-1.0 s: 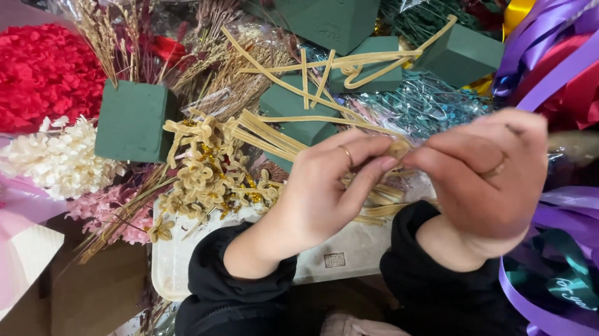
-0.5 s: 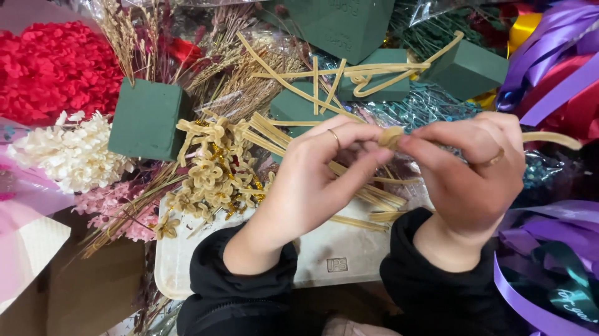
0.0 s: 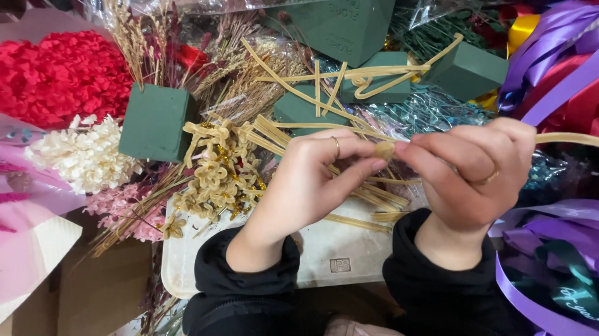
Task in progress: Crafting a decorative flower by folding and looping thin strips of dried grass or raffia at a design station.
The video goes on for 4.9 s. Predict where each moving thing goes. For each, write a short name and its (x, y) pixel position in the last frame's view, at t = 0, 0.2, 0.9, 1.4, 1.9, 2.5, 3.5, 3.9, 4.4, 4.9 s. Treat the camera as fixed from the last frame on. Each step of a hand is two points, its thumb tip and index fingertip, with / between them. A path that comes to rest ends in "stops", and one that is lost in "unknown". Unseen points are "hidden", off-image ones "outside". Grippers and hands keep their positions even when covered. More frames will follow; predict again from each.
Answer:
tan pipe cleaner: (386, 149) (387, 148) (397, 144) (403, 140) (397, 127) (414, 146) (412, 163) (401, 154) (417, 195) (383, 172)
left hand: (383, 163)/(388, 156) (384, 166)/(387, 160) (395, 165)/(394, 159) (403, 161)/(403, 154) (396, 145)/(395, 135) (408, 165)/(408, 147) (407, 183)/(405, 172) (384, 161)/(400, 149) (401, 177)/(416, 177) (376, 173)/(383, 167)
right hand: (425, 134)/(400, 145) (397, 147)/(414, 141) (420, 134)/(440, 134) (432, 128)/(439, 127) (424, 123)/(429, 116) (420, 155)/(425, 142) (446, 156)/(430, 165) (491, 135)/(456, 143) (420, 176)/(420, 171) (394, 178)/(395, 176)

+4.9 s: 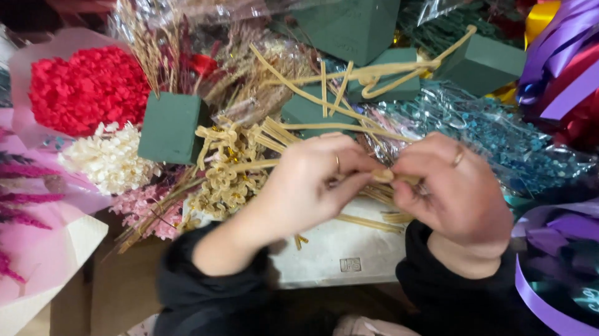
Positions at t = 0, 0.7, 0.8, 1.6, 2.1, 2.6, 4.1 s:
tan pipe cleaner: (386, 176) (387, 187) (400, 195) (412, 194) (398, 170) (413, 165) (411, 132)
left hand: (377, 178)/(385, 171) (390, 201)/(376, 202) (402, 210)/(388, 209) (408, 195)/(412, 178) (387, 163)/(390, 168) (411, 182)/(397, 187) (401, 141)/(401, 120)
right hand: (397, 183)/(398, 181) (413, 181)/(404, 183) (425, 183)/(411, 189) (412, 174)/(411, 175) (399, 173)/(405, 162) (433, 167)/(426, 163) (430, 101)/(418, 111)

